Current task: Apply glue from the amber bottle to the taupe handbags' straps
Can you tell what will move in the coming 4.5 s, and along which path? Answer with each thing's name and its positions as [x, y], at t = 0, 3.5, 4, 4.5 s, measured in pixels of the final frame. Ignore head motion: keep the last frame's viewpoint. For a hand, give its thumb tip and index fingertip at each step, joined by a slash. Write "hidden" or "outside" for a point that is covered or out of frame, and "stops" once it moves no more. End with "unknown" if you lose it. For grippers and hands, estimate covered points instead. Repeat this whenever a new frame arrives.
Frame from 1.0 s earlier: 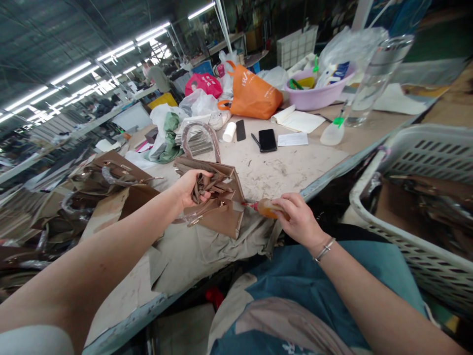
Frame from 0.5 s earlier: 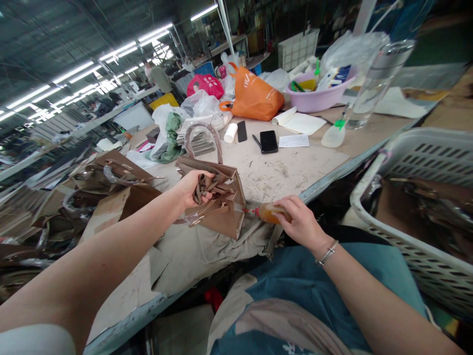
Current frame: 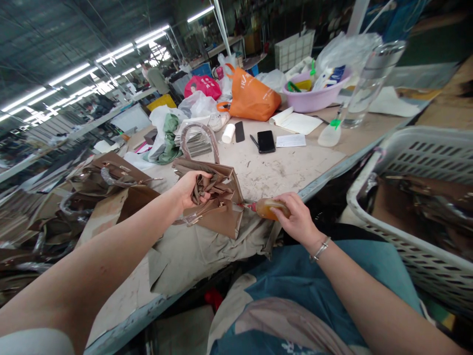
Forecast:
amber glue bottle: [269, 208] hidden hidden [270, 192]
taupe handbag: [215, 199] hidden hidden [204, 230]

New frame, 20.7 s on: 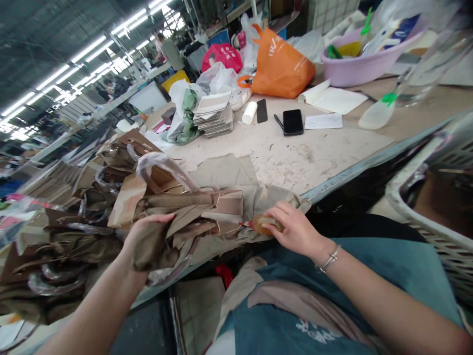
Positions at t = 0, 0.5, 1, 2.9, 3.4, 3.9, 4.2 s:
amber glue bottle: [265, 225] [262, 218] [263, 219] [266, 202] [266, 212] stops
taupe handbag: [194, 219] [202, 198] [203, 196] [209, 192] stops
left hand: [175, 218]/[190, 215] [186, 192]/[203, 195] [190, 188]/[204, 186] [197, 184]/[209, 182] [197, 184]/[210, 182] unknown
right hand: [267, 223]/[267, 221] [271, 223]/[266, 221] [274, 224]/[266, 226] [269, 203]/[270, 200] [270, 209]/[269, 208] stops

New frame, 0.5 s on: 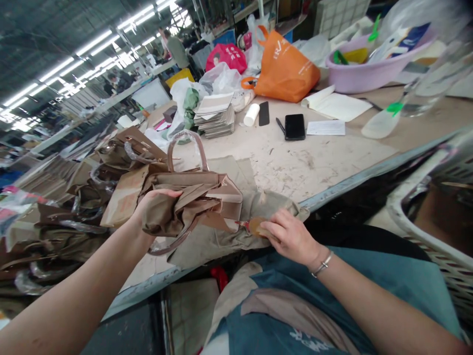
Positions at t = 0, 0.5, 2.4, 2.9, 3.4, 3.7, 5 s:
amber glue bottle: [259, 227] [259, 227] [264, 209] [263, 221] [264, 218] [264, 221] [268, 204]
taupe handbag: [198, 202] [199, 200] [205, 196] [206, 197] [206, 196] [207, 195] hidden
left hand: [181, 195]/[198, 199] [185, 192]/[201, 190] [193, 188]/[205, 187] [193, 188]/[207, 187] unknown
right hand: [268, 232]/[263, 230] [270, 234]/[262, 235] [267, 211]/[267, 208] [267, 218]/[266, 216] [268, 217]/[267, 214] [267, 217]/[268, 214] [274, 206]/[271, 206]

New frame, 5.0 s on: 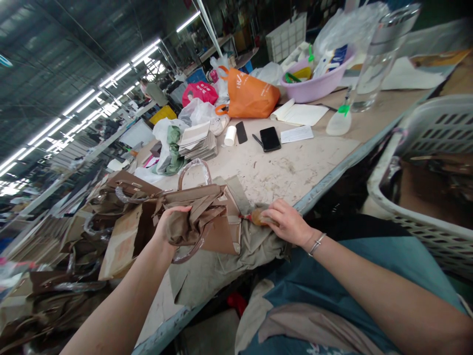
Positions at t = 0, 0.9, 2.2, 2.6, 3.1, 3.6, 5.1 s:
amber glue bottle: [259, 217] [262, 192] [265, 196] [265, 191] [265, 205] [264, 209] [261, 214]
right hand: [266, 218]/[263, 218] [266, 191]/[268, 187] [269, 191]/[272, 188] [269, 189]/[272, 184] [266, 200]/[268, 195] [264, 204]/[265, 200] [262, 210]/[262, 206]

